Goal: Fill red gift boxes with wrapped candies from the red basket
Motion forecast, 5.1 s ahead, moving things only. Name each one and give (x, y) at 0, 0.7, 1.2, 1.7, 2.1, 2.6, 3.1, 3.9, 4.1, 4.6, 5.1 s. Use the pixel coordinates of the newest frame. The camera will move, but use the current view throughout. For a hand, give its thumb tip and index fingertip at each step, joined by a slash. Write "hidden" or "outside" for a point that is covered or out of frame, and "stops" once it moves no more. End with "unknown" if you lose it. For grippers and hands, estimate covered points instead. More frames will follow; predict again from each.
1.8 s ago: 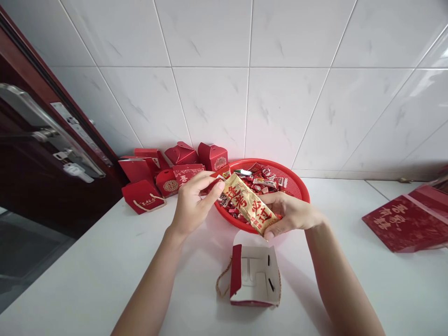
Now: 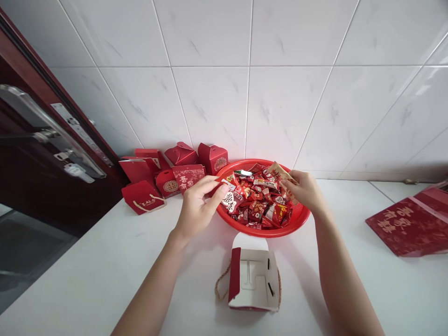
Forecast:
gold snack packet with red characters: (281, 174) (286, 191) stops
left hand: (226, 186)/(228, 196) (237, 184)/(235, 192) (232, 182)/(231, 187) (226, 179)/(226, 184) (227, 180)/(227, 185) (228, 181)/(228, 186) (233, 183)/(232, 190) (239, 186)/(235, 196) (240, 188)/(234, 201) (232, 183)/(231, 192) (234, 185)/(230, 196)
right hand: (280, 181)/(282, 185) (249, 192)/(245, 191) (268, 210)/(254, 209) (256, 203)/(241, 197) (261, 208)/(251, 208) (257, 211)/(251, 209) (267, 185)/(263, 182) (250, 204)/(246, 207) (250, 202)/(247, 208) (260, 210)/(255, 208) (266, 209)/(268, 212)

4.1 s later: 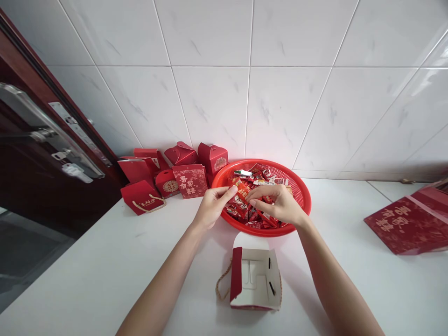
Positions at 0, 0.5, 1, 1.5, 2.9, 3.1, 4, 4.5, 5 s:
small white and red candy: hidden hidden hidden hidden hidden hidden hidden (258, 183) (246, 190)
left hand: (240, 187)/(234, 201) (233, 183)/(231, 192) (235, 185)/(230, 196) (232, 183)/(231, 189) (232, 183)/(231, 190) (232, 183)/(231, 190) (232, 183)/(230, 191) (234, 184)/(232, 194) (238, 188)/(233, 203)
right hand: (251, 201)/(247, 207) (260, 210)/(255, 208) (266, 209)/(268, 211) (265, 208)/(256, 204) (264, 211)/(256, 208) (260, 213)/(258, 210) (258, 216)/(251, 213) (252, 181)/(252, 189) (248, 191)/(244, 178)

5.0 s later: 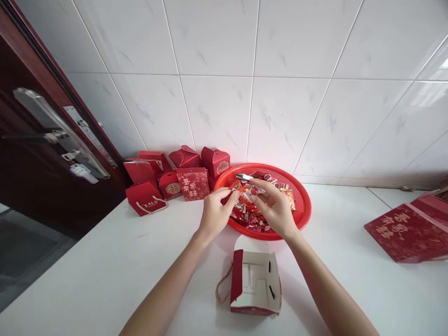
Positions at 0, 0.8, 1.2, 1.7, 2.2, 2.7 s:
small white and red candy: (248, 193) (252, 195) (250, 193) (253, 196) (252, 195) (255, 199)
left hand: (240, 191)/(235, 206) (246, 195)/(245, 208) (243, 195)/(243, 207) (243, 197)/(245, 210) (241, 197)/(244, 207) (243, 200)/(247, 209)
right hand: (250, 194)/(246, 181) (250, 198)/(245, 185) (253, 193)/(255, 193) (259, 192)/(261, 199) (256, 196)/(259, 203) (258, 197)/(259, 205)

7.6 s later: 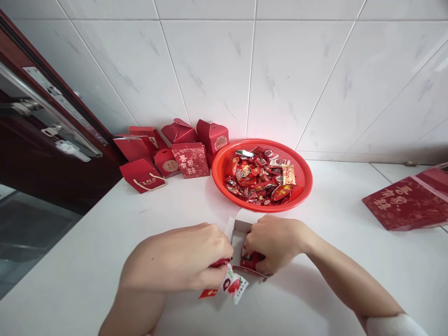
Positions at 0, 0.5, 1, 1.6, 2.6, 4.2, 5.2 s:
bunch of red wrapped candies: (217, 278) (219, 282) (235, 229) (253, 211) (252, 250) (251, 255) hidden
small white and red candy: (235, 289) (236, 294) (255, 225) (273, 208) (276, 230) (254, 244) hidden
right hand: (260, 268)/(267, 266) (261, 259)/(266, 262) (255, 236)/(261, 221) (264, 218)/(260, 211) (268, 240)/(264, 245) unknown

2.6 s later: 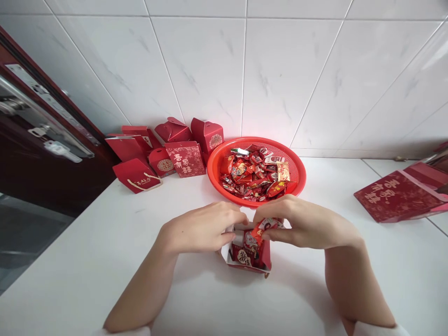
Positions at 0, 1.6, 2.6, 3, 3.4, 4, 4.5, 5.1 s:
small white and red candy: (270, 225) (250, 239) hidden hidden hidden hidden hidden hidden
red gift box with rope handle: (248, 249) (245, 248) (249, 252) (245, 259) (244, 261) (245, 258) (264, 249) (271, 243)
left hand: (234, 233)/(241, 239) (224, 238)/(229, 235) (256, 271)/(234, 256) (231, 262)/(219, 267) (232, 257)/(217, 250) (240, 247)/(238, 225) (255, 238)/(255, 224) (267, 272)/(268, 222)

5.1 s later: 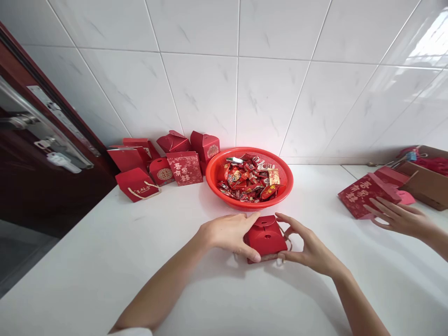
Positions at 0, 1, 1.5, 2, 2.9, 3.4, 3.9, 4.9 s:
red gift box with rope handle: (266, 239) (293, 222) (357, 203) (362, 202) stops
red gift box with rope handle: (137, 185) (137, 185) (137, 185) (137, 185) (137, 185) (137, 186) (133, 198) (239, 241)
left hand: (263, 264)/(263, 222) (278, 255)/(276, 215) (268, 247)/(269, 224) (255, 233)/(262, 227) (158, 166)/(161, 163) (125, 178)/(123, 174) (127, 189)/(121, 185) (235, 261)/(235, 272)
right hand: (278, 249)/(274, 215) (293, 221)/(298, 206) (358, 198)/(365, 190) (357, 189)/(360, 187) (229, 319)/(248, 323) (227, 317)/(242, 322) (219, 307)/(227, 315) (237, 255)/(243, 217)

